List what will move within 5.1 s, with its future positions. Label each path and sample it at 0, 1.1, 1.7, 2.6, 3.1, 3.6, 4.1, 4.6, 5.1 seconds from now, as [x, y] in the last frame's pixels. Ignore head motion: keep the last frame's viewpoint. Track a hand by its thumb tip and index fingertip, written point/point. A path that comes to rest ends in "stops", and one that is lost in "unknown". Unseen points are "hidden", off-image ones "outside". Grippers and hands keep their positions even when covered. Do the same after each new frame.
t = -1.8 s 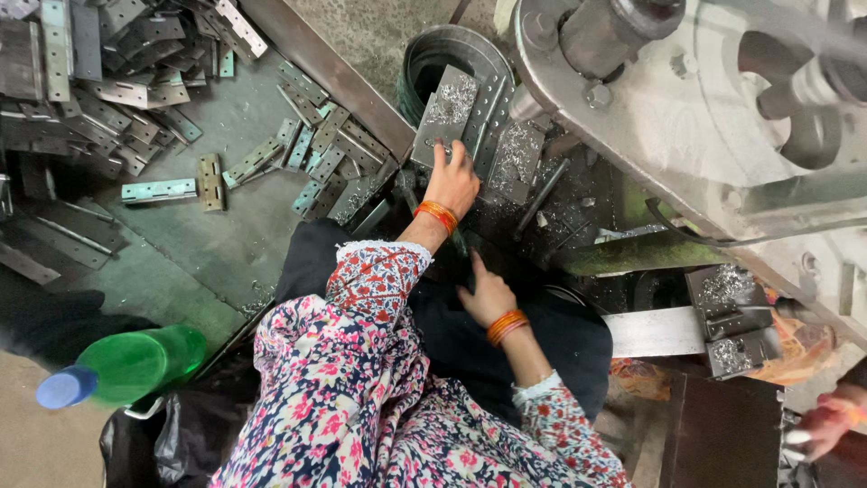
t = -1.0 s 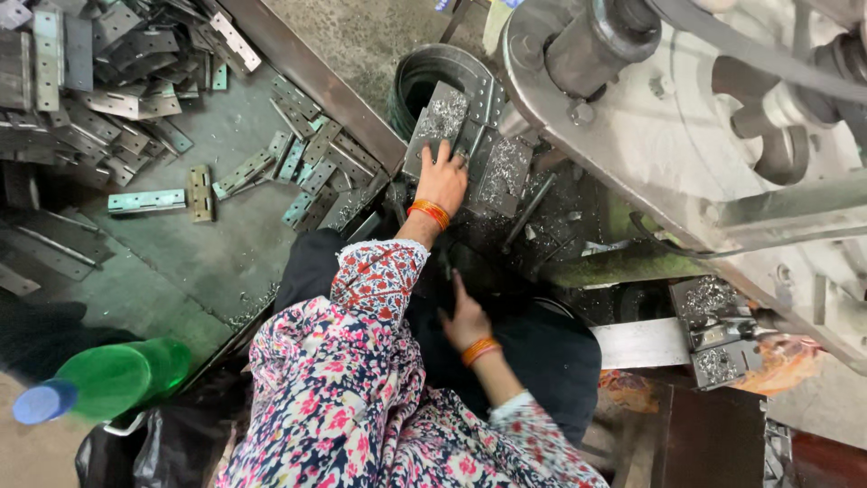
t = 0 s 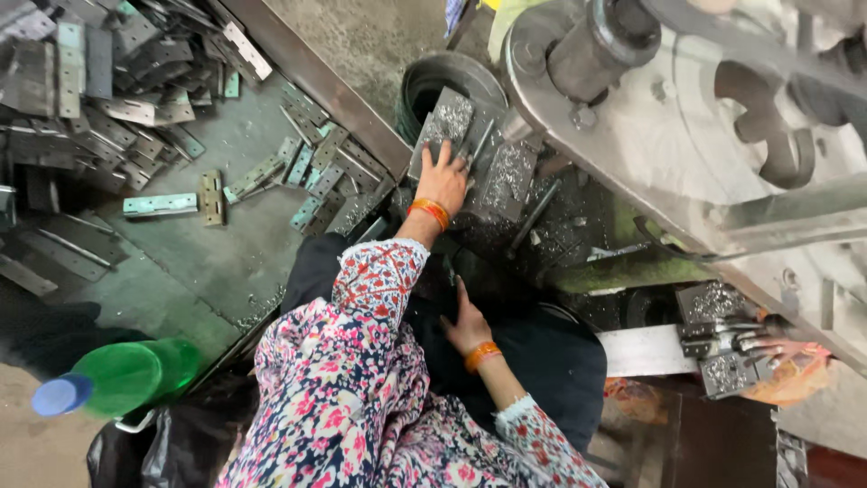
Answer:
dark steel hinge: [481, 144] [470, 177] [465, 187] [469, 171] [469, 166] [469, 159] [473, 152] [479, 139] [478, 139]
bent metal lever with dark grip: [451, 289] [457, 273] [464, 272] [464, 272] [447, 294] [446, 293] [455, 284] [456, 282] [449, 297]
left hand: [462, 180]/[462, 170] [449, 218]/[446, 210] [457, 200]/[458, 191] [454, 200]/[453, 189] [455, 195]/[454, 188] [457, 184]/[456, 173] [461, 172]/[460, 164] [462, 177]/[460, 165] [465, 173]/[466, 155]
right hand: [442, 319]/[463, 274] [455, 301]/[471, 258] [478, 262]/[495, 237] [467, 260]/[477, 232] [436, 320]/[458, 279] [437, 321]/[457, 277] [451, 308]/[464, 267] [448, 312]/[464, 264] [438, 320]/[456, 282]

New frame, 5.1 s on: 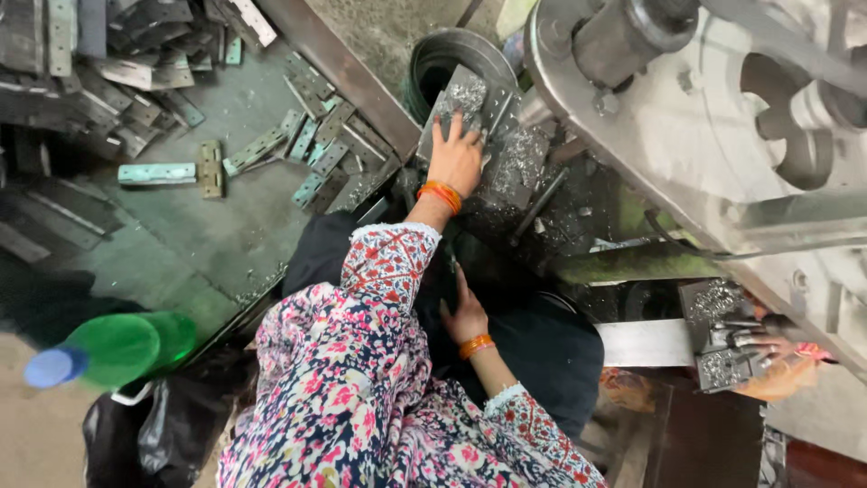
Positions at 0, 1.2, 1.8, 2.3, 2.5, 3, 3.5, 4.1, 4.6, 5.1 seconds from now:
teal-tinted steel hinge: [309, 190] [259, 205] [503, 128] [494, 125] [490, 119] [495, 121] [495, 114] [499, 112] [503, 103] [495, 127]
bent metal lever with dark grip: [452, 281] [469, 257] [471, 255] [467, 258] [456, 266] [452, 272] [464, 263] [465, 263] [457, 273] [452, 279]
left hand: [479, 154]/[481, 135] [261, 213]/[241, 196] [486, 188]/[491, 175] [466, 178]/[465, 162] [467, 174]/[465, 159] [467, 170]/[468, 154] [469, 167]/[469, 155] [469, 165]/[472, 153] stops
right hand: [441, 303]/[462, 266] [463, 280]/[476, 240] [464, 277]/[475, 239] [458, 279]/[472, 239] [449, 291]/[468, 250] [442, 294]/[463, 255] [457, 288]/[475, 247] [459, 285]/[476, 246] [446, 297]/[468, 252] [441, 304]/[461, 263]

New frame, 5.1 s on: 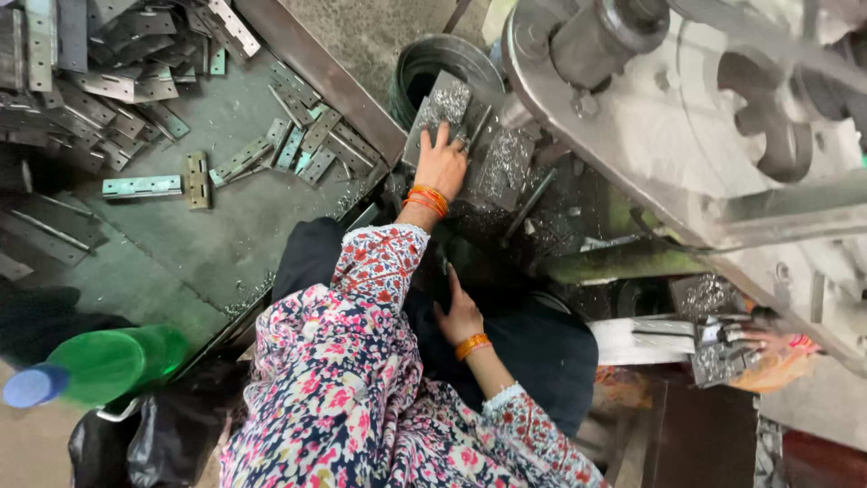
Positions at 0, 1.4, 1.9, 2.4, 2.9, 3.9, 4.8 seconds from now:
teal-tinted steel hinge: [480, 127] [468, 163] [473, 167] [497, 170] [469, 151] [473, 133] [476, 125]
bent metal lever with dark grip: [444, 281] [458, 262] [459, 255] [462, 255] [462, 255] [444, 277] [455, 266]
left hand: [459, 159]/[456, 153] [448, 201]/[444, 194] [459, 185]/[467, 169] [443, 164]/[449, 138] [451, 180]/[452, 168] [459, 162]/[459, 151] [462, 153]/[459, 143]
right hand: [434, 306]/[452, 264] [451, 283]/[464, 242] [451, 270]/[466, 234] [506, 198]/[517, 184] [465, 248]/[478, 218] [434, 304]/[456, 264] [446, 287]/[463, 243]

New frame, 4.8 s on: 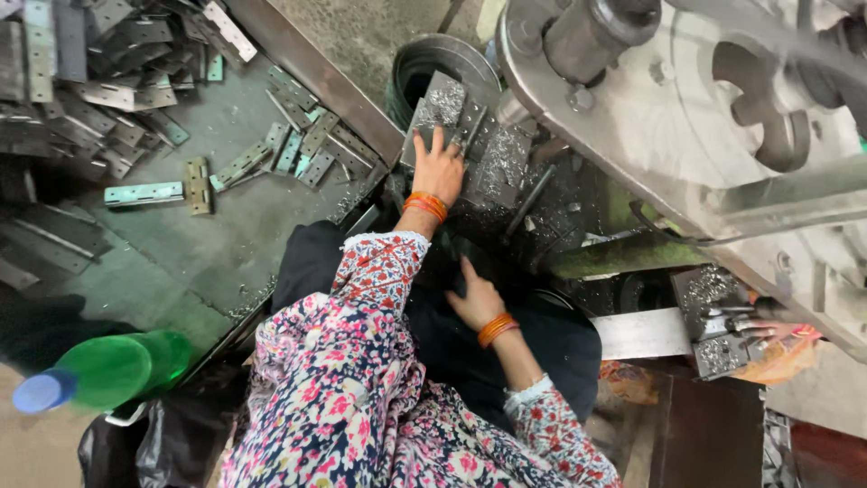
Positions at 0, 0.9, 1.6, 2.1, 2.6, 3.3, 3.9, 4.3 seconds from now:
brass-coloured hinge: [198, 186] [198, 186] [198, 186] [205, 188] [216, 247] [481, 143] [476, 125] [480, 128]
left hand: [459, 160]/[456, 151] [461, 163]/[459, 153] [362, 147]/[355, 133] [230, 209]/[219, 198] [226, 256]/[199, 236] [462, 216]/[476, 200] [453, 183]/[449, 173] [452, 178]/[451, 167]

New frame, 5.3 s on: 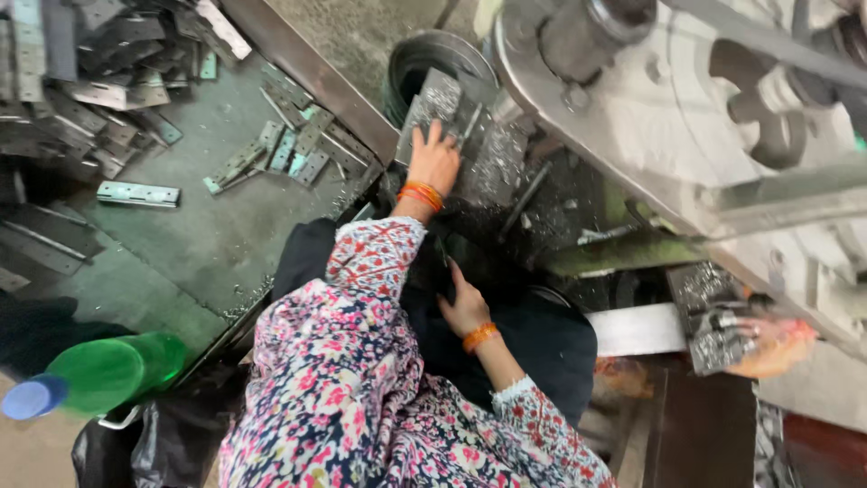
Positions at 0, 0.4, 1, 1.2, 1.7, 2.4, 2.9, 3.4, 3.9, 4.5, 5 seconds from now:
brass-coloured hinge: [470, 125] [467, 126] [471, 126] [471, 123] [470, 125] [464, 176] [505, 172] [467, 164] [470, 153] [467, 145] [465, 133]
bent metal lever with dark grip: [444, 275] [449, 262] [450, 265] [443, 277] [449, 263] [455, 260] [461, 256] [461, 256] [460, 262] [451, 270] [439, 278]
left hand: [454, 159]/[452, 149] [451, 162]/[450, 148] [453, 164]/[454, 152] [457, 158]/[461, 140] [456, 164]/[456, 148] [452, 204]/[453, 189] [461, 167]/[465, 152] [451, 194]/[453, 175] [454, 179]/[448, 175] [451, 176]/[449, 169] [447, 167]/[446, 160]
right hand: [439, 298]/[452, 258] [446, 286]/[456, 244] [445, 290]/[458, 248] [441, 309]/[454, 263] [447, 288]/[458, 250] [448, 279]/[459, 244] [518, 192]/[531, 180] [470, 215]/[476, 191] [453, 289]/[474, 246] [445, 299]/[464, 256] [429, 304]/[452, 264]

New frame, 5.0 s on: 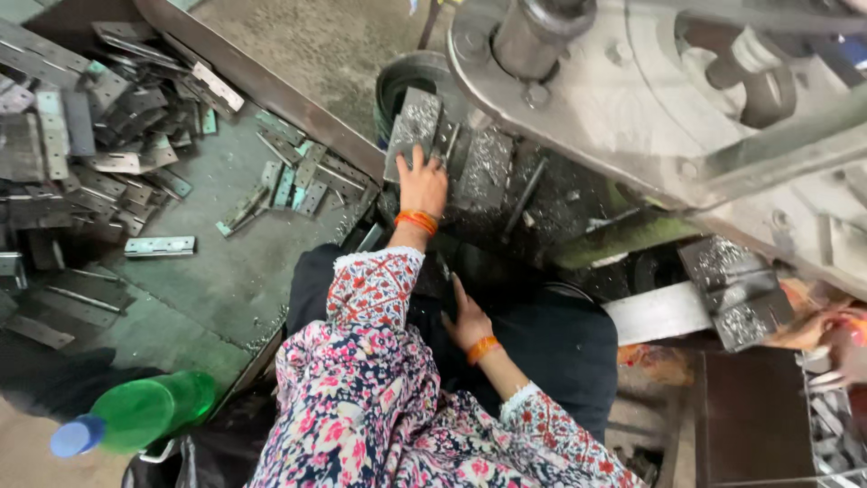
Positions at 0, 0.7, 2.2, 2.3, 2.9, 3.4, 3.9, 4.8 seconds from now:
brass-coloured hinge: [448, 146] [450, 130] [454, 128] [454, 128] [454, 128] [454, 128] hidden hidden
pale blue steel hinge: [160, 247] [160, 247] [155, 252] [159, 251] [272, 273] [381, 185] [457, 164] [455, 145]
bent metal lever with dark grip: [448, 289] [448, 283] [455, 270] [455, 270] [453, 272] [451, 268] [452, 271] [449, 280]
left hand: [439, 181]/[438, 174] [442, 170]/[440, 159] [197, 245]/[187, 232] [203, 240]/[199, 235] [288, 277]/[286, 261] [391, 179]/[366, 155] [439, 211]/[438, 186] [438, 193]/[436, 180]
right hand: [442, 315]/[458, 273] [444, 309]/[458, 268] [456, 297]/[462, 252] [457, 295]/[463, 250] [453, 296]/[460, 254] [452, 295]/[459, 253] [451, 297]/[459, 253] [445, 310]/[459, 261]

